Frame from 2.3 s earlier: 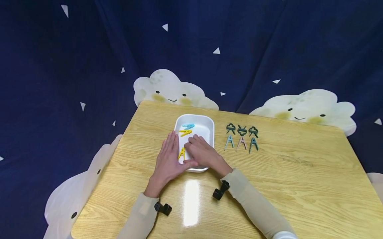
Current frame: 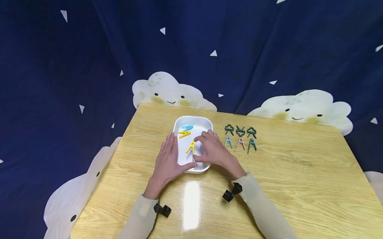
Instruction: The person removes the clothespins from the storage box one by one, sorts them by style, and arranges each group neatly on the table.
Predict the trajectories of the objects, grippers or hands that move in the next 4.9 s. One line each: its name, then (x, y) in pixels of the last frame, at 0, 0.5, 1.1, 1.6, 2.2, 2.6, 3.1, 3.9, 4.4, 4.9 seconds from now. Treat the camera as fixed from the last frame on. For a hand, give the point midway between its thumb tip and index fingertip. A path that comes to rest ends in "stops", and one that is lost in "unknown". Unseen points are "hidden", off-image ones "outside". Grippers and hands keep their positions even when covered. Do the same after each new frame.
yellow clothespin: (191, 147) (197, 146) (206, 146) (222, 146) (229, 154) stops
right hand: (196, 150) (202, 149) (210, 149) (225, 149) (232, 155) (232, 157) (231, 157) (217, 144) (194, 142) (189, 136)

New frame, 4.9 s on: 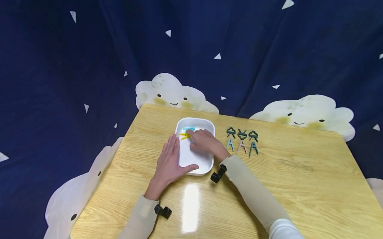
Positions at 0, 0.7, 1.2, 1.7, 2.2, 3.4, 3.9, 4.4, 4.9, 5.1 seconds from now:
light blue clothespin: (189, 129) (189, 129) (187, 134) (190, 136) (189, 137) (189, 137) stops
yellow clothespin: (186, 136) (192, 147) stops

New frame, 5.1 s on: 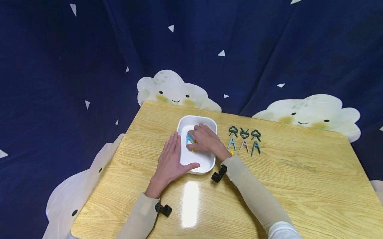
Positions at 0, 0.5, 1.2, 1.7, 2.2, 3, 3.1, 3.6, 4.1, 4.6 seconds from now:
light blue clothespin: (189, 138) (189, 138) (193, 138) (204, 141) (223, 146) (244, 157) stops
right hand: (189, 141) (189, 139) (194, 139) (205, 142) (223, 146) (244, 156) (244, 157) (245, 159) (243, 157) (230, 153)

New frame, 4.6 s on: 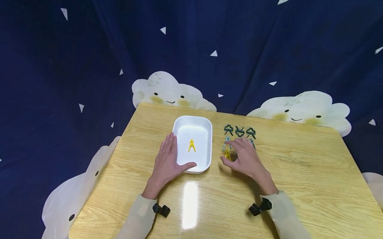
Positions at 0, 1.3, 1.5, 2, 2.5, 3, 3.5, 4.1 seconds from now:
right hand: (225, 151) (192, 146) (193, 149) (194, 150) (194, 149) (192, 146) stops

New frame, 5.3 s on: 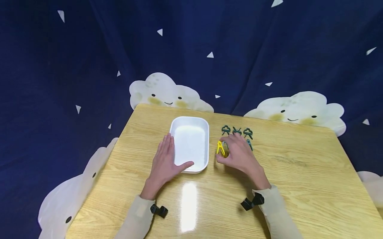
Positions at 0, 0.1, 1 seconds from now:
yellow clothespin: (221, 147) (224, 148) (249, 157)
right hand: (220, 148) (224, 148) (248, 156)

